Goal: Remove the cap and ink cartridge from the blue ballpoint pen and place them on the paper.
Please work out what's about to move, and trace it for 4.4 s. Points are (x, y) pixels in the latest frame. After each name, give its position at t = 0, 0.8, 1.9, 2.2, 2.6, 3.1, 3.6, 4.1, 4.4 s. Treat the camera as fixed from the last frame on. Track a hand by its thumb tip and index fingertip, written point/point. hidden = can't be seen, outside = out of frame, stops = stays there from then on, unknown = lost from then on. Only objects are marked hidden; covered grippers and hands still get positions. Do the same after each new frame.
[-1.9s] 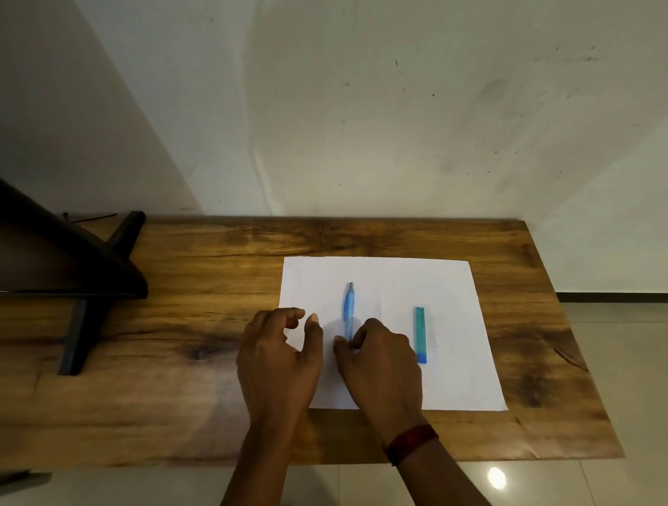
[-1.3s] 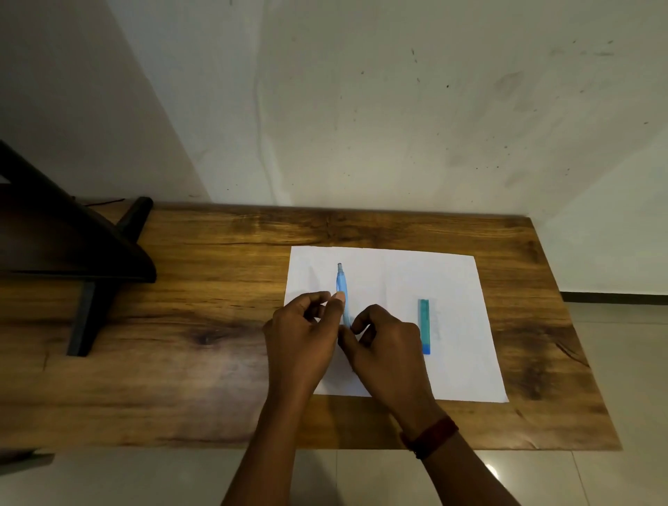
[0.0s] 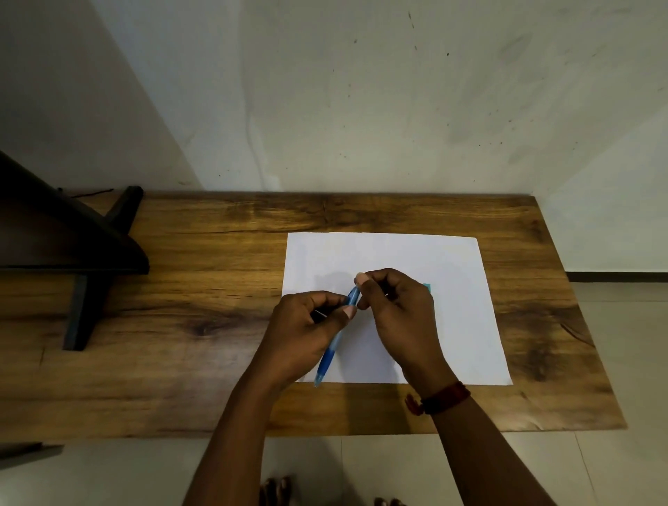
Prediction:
blue pen body: (337, 334) (273, 325) (294, 326) (273, 277) (266, 298) (277, 302) (265, 303) (287, 273) (348, 321)
left hand: (350, 303)/(357, 300) (288, 285)/(281, 285) (306, 288)/(305, 288) (272, 277)/(281, 280) (303, 296)/(294, 285) (303, 301)/(293, 288) (306, 309)/(290, 300) (308, 274)/(317, 281) (352, 282)/(355, 282)
right hand: (362, 275)/(355, 284) (318, 281)/(334, 292) (336, 280)/(336, 276) (319, 295)/(322, 279) (321, 280)/(319, 281) (325, 281)/(332, 277) (325, 275)/(328, 273) (394, 281)/(394, 280) (355, 312)/(356, 324)

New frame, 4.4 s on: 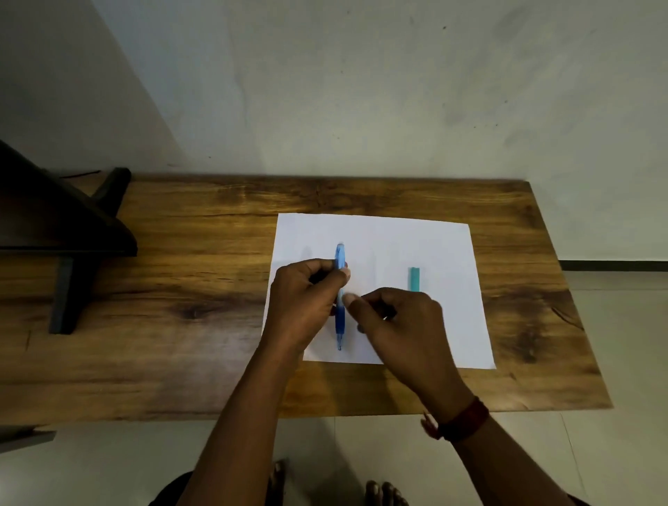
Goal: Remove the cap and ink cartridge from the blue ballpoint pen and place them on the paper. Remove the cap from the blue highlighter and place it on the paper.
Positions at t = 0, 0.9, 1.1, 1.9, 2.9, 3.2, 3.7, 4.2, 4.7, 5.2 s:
blue pen body: (340, 296) (348, 303) (359, 304) stops
teal lead case: (414, 281) (414, 281) (414, 281) (383, 275) (383, 270) (368, 257) (369, 261) (353, 282) (368, 261) (347, 248)
left hand: (346, 265)/(349, 264) (298, 252)/(301, 264) (326, 258)/(327, 266) (378, 264)/(367, 253) (374, 276)/(376, 278) (358, 264)/(361, 266) (362, 267)/(362, 269) (372, 275)/(369, 266) (365, 252)/(348, 220) (339, 235)/(324, 224)
right hand: (348, 294)/(349, 306) (348, 291)/(363, 314) (399, 286)/(409, 298) (385, 285)/(391, 282) (402, 255)/(403, 242) (419, 252)/(423, 240) (417, 270)/(422, 256) (390, 273)/(383, 267) (380, 278)/(371, 265) (381, 274)/(384, 262)

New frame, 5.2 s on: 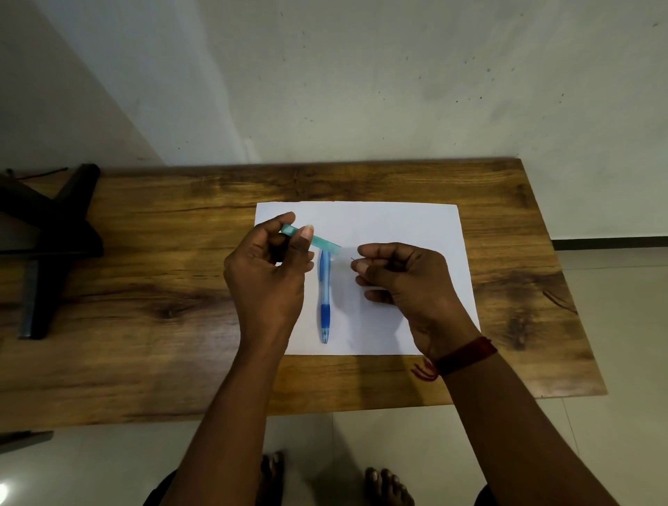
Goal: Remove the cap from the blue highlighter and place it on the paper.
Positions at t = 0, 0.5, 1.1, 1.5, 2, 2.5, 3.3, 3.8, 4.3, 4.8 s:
teal lead case: (314, 239) (314, 226) (303, 228) (300, 227) (314, 224) (323, 227) (348, 266) (340, 263) (361, 263) (399, 282)
dark blue lead case cap: hidden hidden (397, 266) (397, 266) (397, 266) (398, 265) (369, 253) (356, 253) (375, 232) (397, 257)
thin dark pencil lead: (352, 258) (345, 268) (336, 281) (331, 290) stops
left hand: (306, 225)/(292, 214) (319, 239)/(303, 248) (312, 240)/(286, 240) (308, 240)/(283, 232) (319, 236)/(310, 225) (326, 241)/(317, 230) (342, 277)/(338, 255) (332, 272)/(326, 252) (368, 271)/(353, 248) (307, 273)/(301, 283)
right hand: (357, 264)/(360, 252) (377, 257)/(387, 240) (336, 278)/(358, 244) (364, 254)/(386, 229) (398, 257)/(409, 254) (386, 261)/(402, 260) (380, 241)/(369, 241) (366, 244)/(359, 246) (374, 234)/(381, 219) (388, 252)/(404, 228)

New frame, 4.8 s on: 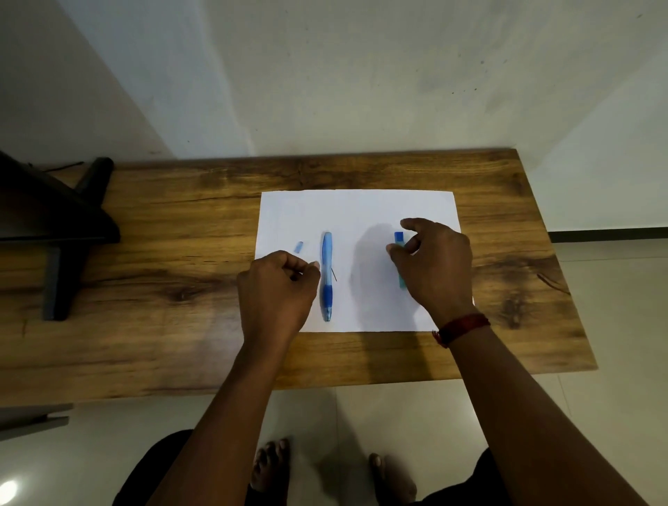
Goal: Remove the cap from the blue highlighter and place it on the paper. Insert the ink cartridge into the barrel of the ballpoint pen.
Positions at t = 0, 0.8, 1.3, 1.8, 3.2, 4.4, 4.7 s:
blue pen body: (327, 276) (327, 276) (327, 276) (327, 276) (327, 276) (341, 270) (342, 273)
thin dark pencil lead: (334, 274) (334, 274) (330, 271) (330, 269) (336, 271) (377, 219) hidden
left hand: (314, 257)/(308, 267) (325, 267)/(315, 289) (318, 266)/(311, 284) (317, 268)/(310, 284) (319, 266)/(311, 283) (338, 278)/(332, 274) (338, 279)/(335, 275)
right hand: (390, 237)/(405, 215) (340, 277)/(337, 258) (334, 281)/(331, 262) (331, 280)/(331, 258) (337, 277)/(335, 266) (391, 208)/(389, 209) (392, 207)/(391, 208)

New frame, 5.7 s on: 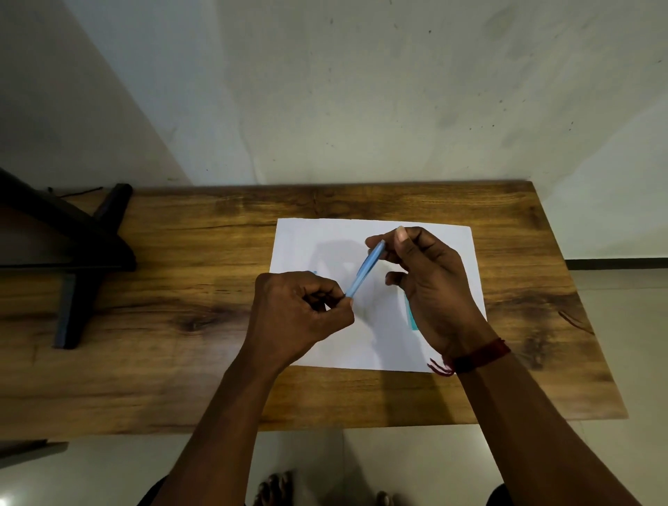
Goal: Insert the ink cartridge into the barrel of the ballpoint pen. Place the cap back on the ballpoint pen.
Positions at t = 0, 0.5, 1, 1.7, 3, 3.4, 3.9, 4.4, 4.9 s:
blue pen body: (353, 290) (362, 292) (363, 308) (373, 305) (257, 268) (305, 235) (350, 249) (369, 261) (354, 273)
tiny grey eraser plug: (306, 294) (306, 294) (306, 294) (306, 294) hidden hidden hidden hidden (377, 250)
left hand: (352, 299)/(345, 292) (361, 305)/(354, 294) (365, 346)/(351, 321) (345, 340)/(325, 313) (259, 231)/(254, 236) (314, 234)/(300, 228) (370, 241)/(352, 231) (387, 260)/(366, 245) (370, 273)/(355, 251)
right hand: (399, 236)/(379, 240) (381, 283)/(387, 250) (361, 318)/(364, 298) (377, 311)/(378, 289) (300, 287)/(303, 279) (372, 292)/(372, 290) (424, 230)/(422, 225) (404, 234)/(404, 218) (385, 245)/(378, 233)

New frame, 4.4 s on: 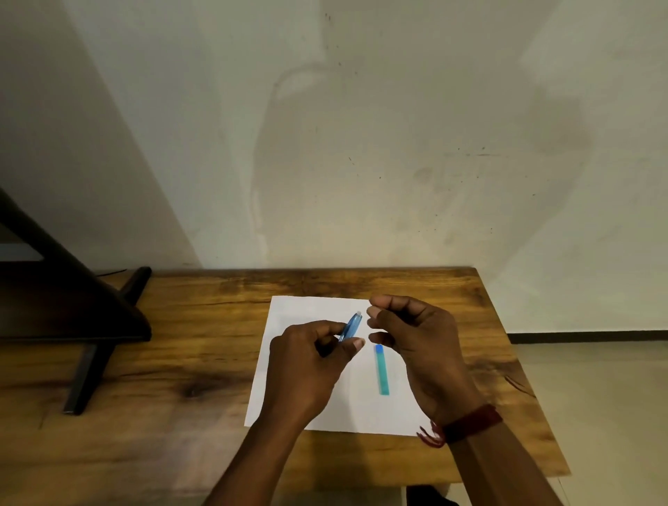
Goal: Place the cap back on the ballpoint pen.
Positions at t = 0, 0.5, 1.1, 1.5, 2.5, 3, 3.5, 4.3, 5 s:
blue pen body: (349, 332) (336, 342) (334, 345) (330, 356) (248, 342) (250, 336) (275, 325) (338, 343) (328, 342)
small light-blue pen cap: (302, 347) (302, 347) (302, 347) (302, 347) (302, 347) hidden hidden hidden (342, 329)
tiny grey eraser plug: hidden (354, 323) (354, 329) (351, 342) (249, 305) (253, 304) (282, 307) (354, 325) hidden
left hand: (361, 331)/(346, 320) (349, 341)/(338, 325) (348, 341)/(337, 326) (345, 350)/(336, 334) (254, 319)/(258, 331) (259, 318)/(259, 327) (283, 324)/(277, 323) (350, 346)/(338, 328) (338, 341)/(330, 326)
right hand: (372, 312)/(372, 300) (360, 319)/(354, 311) (359, 329)/(350, 327) (357, 340)/(347, 339) (294, 342)/(306, 329) (295, 342)/(309, 334) (305, 325)/(310, 321) (362, 320)/(360, 310) (346, 324)/(340, 314)

